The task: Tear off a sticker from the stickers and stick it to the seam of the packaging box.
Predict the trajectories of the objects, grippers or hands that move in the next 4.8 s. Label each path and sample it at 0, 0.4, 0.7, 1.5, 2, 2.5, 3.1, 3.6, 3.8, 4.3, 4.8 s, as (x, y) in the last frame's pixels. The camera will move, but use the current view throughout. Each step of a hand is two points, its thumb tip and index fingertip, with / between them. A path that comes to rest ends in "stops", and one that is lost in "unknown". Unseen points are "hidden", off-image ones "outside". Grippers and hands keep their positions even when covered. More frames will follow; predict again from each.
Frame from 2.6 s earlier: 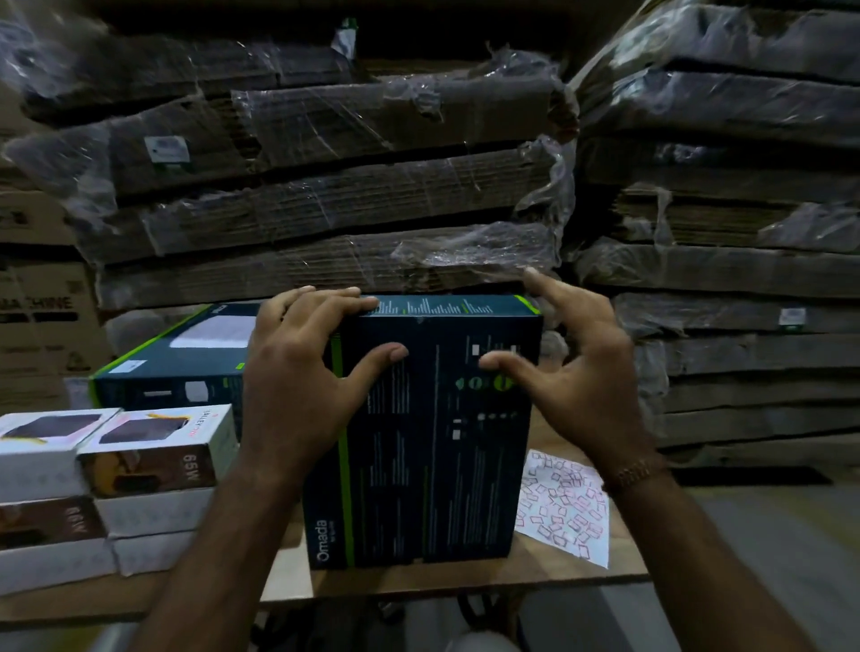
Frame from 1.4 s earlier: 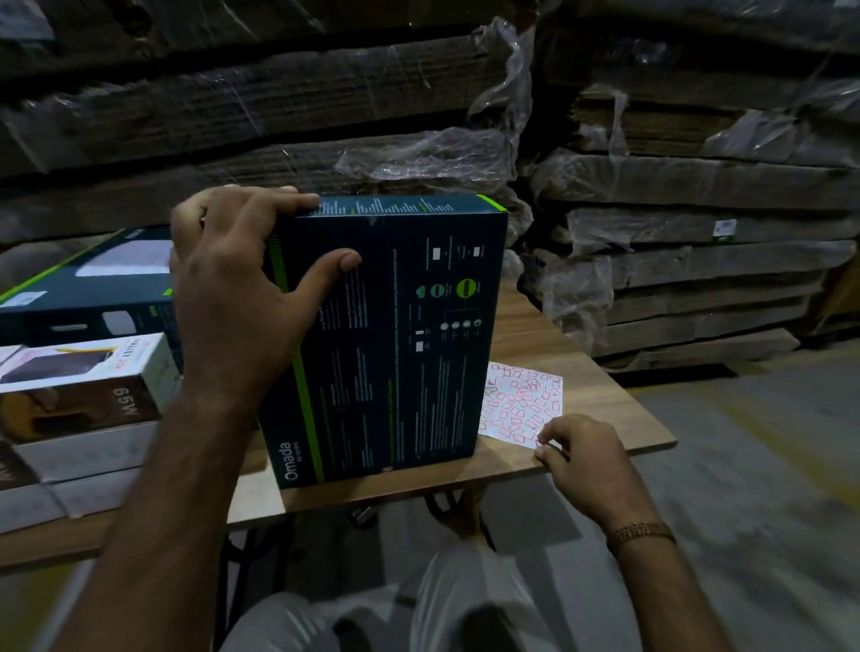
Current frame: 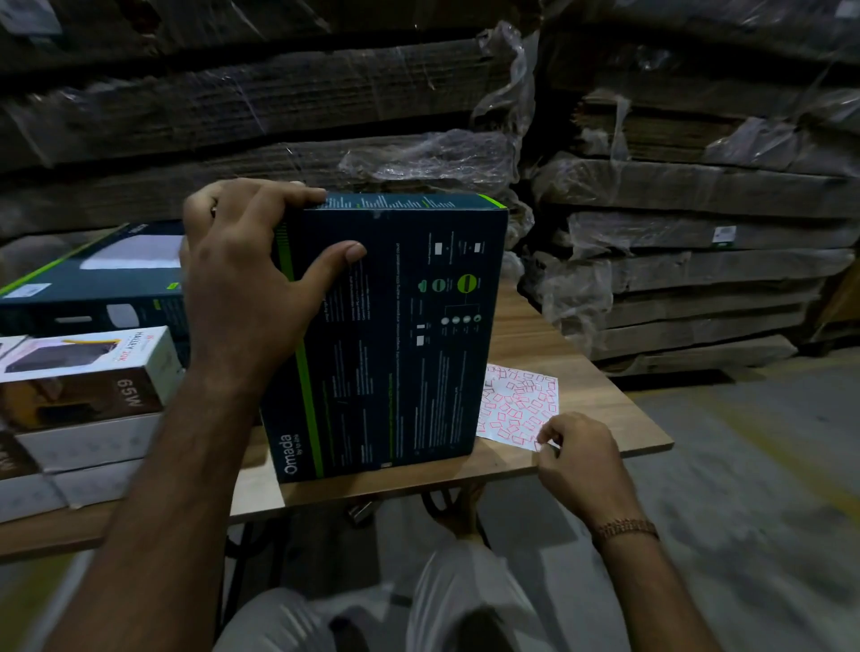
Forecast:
small red-bordered sticker: hidden hidden hidden (552, 445) (545, 356) (406, 205) (379, 212) stops
left hand: (352, 240)/(312, 197) (351, 242)/(310, 196) (351, 241)/(310, 196) (353, 242)/(309, 196) (353, 249)/(312, 201) (357, 243)/(310, 202) (359, 238)/(313, 204) (361, 211)/(315, 205) stops
right hand: (547, 448)/(541, 447) (546, 436)/(543, 444) (546, 434)/(543, 440) (557, 435)/(553, 442) (554, 349)/(550, 358) (423, 191)/(423, 199) (381, 190)/(386, 204) stops

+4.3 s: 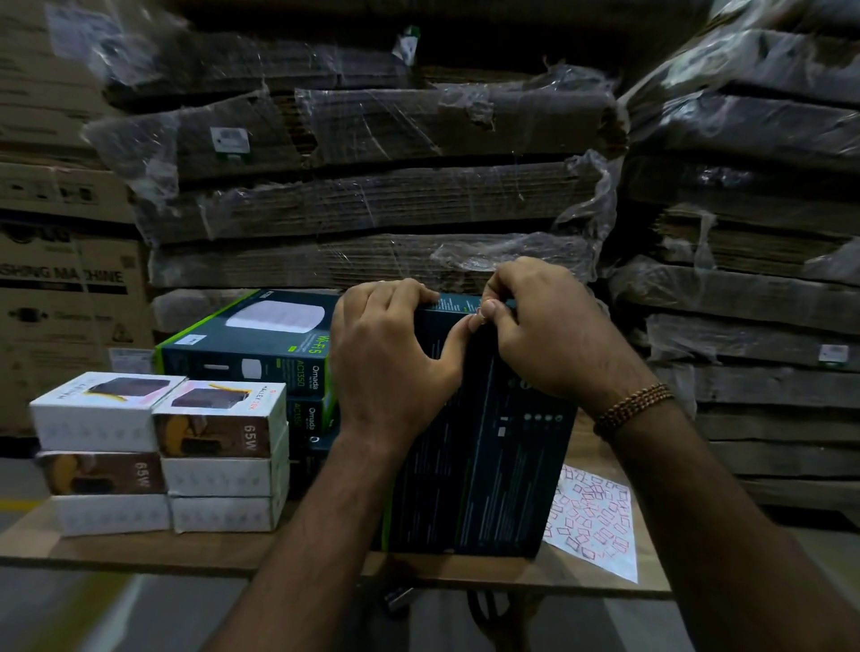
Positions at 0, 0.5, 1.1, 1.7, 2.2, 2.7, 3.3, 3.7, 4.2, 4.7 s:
right hand: (486, 299)/(489, 308) (486, 298)/(489, 308) (484, 297)/(489, 300) (519, 336)/(496, 312) (519, 337)/(490, 312) (490, 315)/(487, 309) (484, 318)/(486, 312) (480, 313)/(484, 301) (482, 304)/(486, 305) (491, 297)/(489, 297)

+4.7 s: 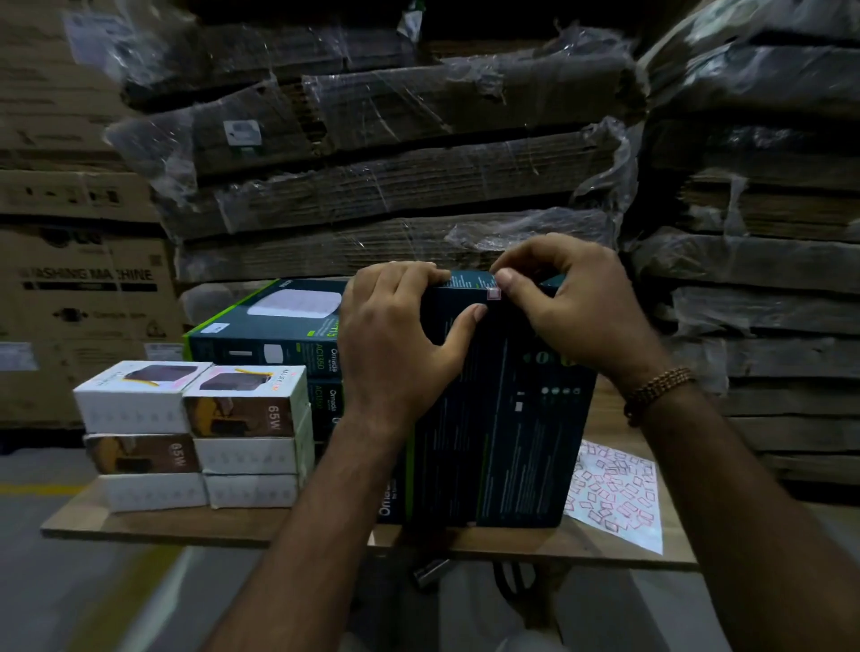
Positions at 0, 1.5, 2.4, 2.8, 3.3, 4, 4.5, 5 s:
left hand: (476, 302)/(440, 279) (475, 328)/(471, 271) (475, 327)/(474, 279) (474, 329)/(473, 263) (470, 328)/(483, 280) (474, 327)/(475, 279) (473, 330)/(479, 280) (472, 325)/(476, 286)
right hand: (501, 269)/(499, 269) (529, 340)/(514, 312) (522, 332)/(509, 291) (522, 332)/(505, 290) (523, 335)/(504, 291) (524, 331)/(504, 292) (520, 335)/(507, 305) (512, 319)/(512, 285)

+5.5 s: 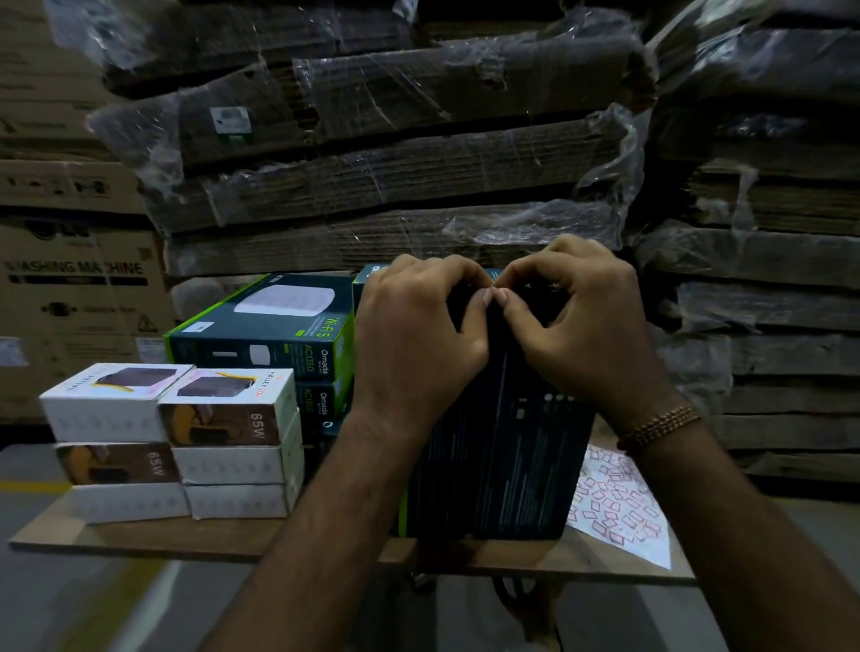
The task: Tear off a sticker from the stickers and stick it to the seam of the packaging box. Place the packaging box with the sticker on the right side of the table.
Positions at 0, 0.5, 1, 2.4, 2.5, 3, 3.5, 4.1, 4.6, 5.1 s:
dark green Omada box with black router picture: (477, 413) (478, 415) (491, 417) (600, 358) (593, 356) (605, 379) (615, 395) (592, 383) (596, 379) (610, 377)
small red-bordered sticker: (494, 295) (494, 295) (504, 303) (628, 388) (621, 384) (630, 410) (629, 433) (606, 433) (601, 432) (619, 431)
white sheet of red stickers: (618, 504) (618, 504) (618, 504) (618, 504) (618, 504) (642, 498) (670, 510) stops
left hand: (486, 292)/(481, 285) (480, 325)/(468, 277) (473, 353)/(370, 236) (562, 388)/(546, 318) (559, 387)/(533, 319) (566, 404)/(549, 343) (581, 429)/(553, 363) (560, 434)/(515, 357) (546, 421)/(531, 375) (547, 418)/(541, 402)
right hand: (500, 291)/(505, 286) (531, 307)/(526, 282) (562, 354)/(575, 291) (663, 422)/(744, 382) (648, 457)/(674, 434) (684, 529)/(650, 501) (687, 431)/(761, 376) (638, 433)/(670, 391) (654, 428)/(666, 404) (684, 441)/(685, 402)

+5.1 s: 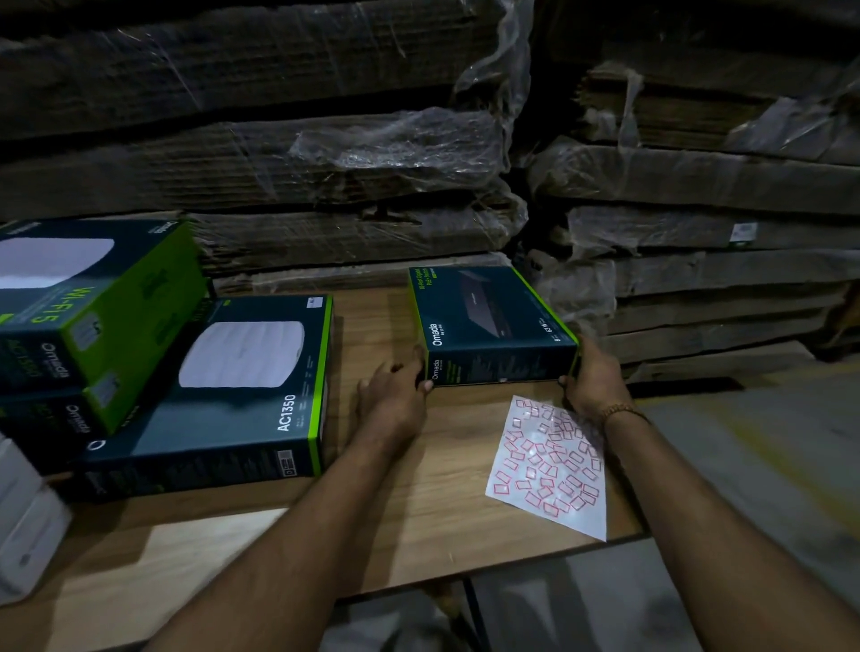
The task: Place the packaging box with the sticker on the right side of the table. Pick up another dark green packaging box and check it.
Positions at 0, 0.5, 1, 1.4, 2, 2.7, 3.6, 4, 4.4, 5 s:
dark green Omada box with black router picture: (490, 324) (494, 324) (494, 325) (496, 325) (476, 345) stops
dark green Omada AC1350 box: (222, 390) (222, 390) (222, 390) (222, 390) (222, 390) (250, 381) (311, 415) (320, 432) (323, 430) (309, 401)
left hand: (426, 377)/(420, 359) (425, 378)/(422, 353) (428, 380)/(423, 347) (429, 389)/(408, 344) (337, 362)/(335, 340) (177, 441)/(162, 393) (212, 460)/(186, 446) (209, 481)/(199, 470) (189, 489)/(201, 465) (44, 430)/(102, 397)
right hand: (566, 382)/(568, 341) (572, 381)/(573, 356) (571, 380)/(574, 356) (583, 385)/(581, 362) (529, 374)/(523, 358) (284, 470)/(266, 421) (350, 508)/(363, 482) (365, 485)/(389, 493) (327, 547)/(373, 451) (347, 432)/(444, 326)

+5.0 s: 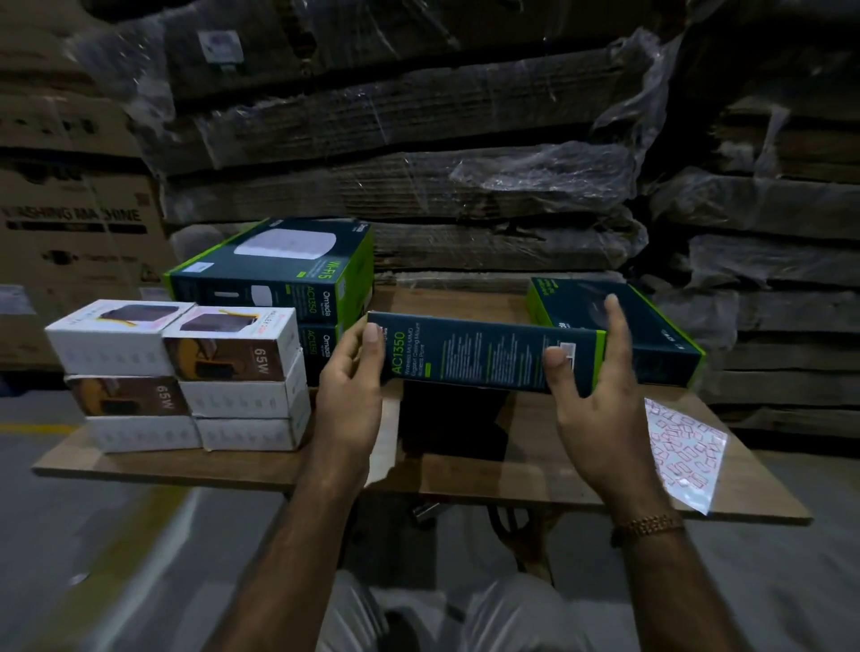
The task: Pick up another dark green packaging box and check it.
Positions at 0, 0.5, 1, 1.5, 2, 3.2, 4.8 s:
dark green Omada AC1350 box: (481, 354) (485, 322) (484, 322) (482, 364) (467, 389) (488, 343) (486, 342)
left hand: (372, 326)/(385, 319) (371, 319)/(375, 309) (375, 321)/(365, 289) (363, 312)/(385, 317) (369, 369)/(392, 367) (427, 344)/(409, 308) (445, 395)/(381, 300)
right hand: (555, 347)/(616, 295) (530, 375)/(626, 257) (531, 374)/(624, 264) (540, 398)/(578, 342) (557, 361)/(527, 375) (541, 319)/(592, 276) (519, 391)/(615, 279)

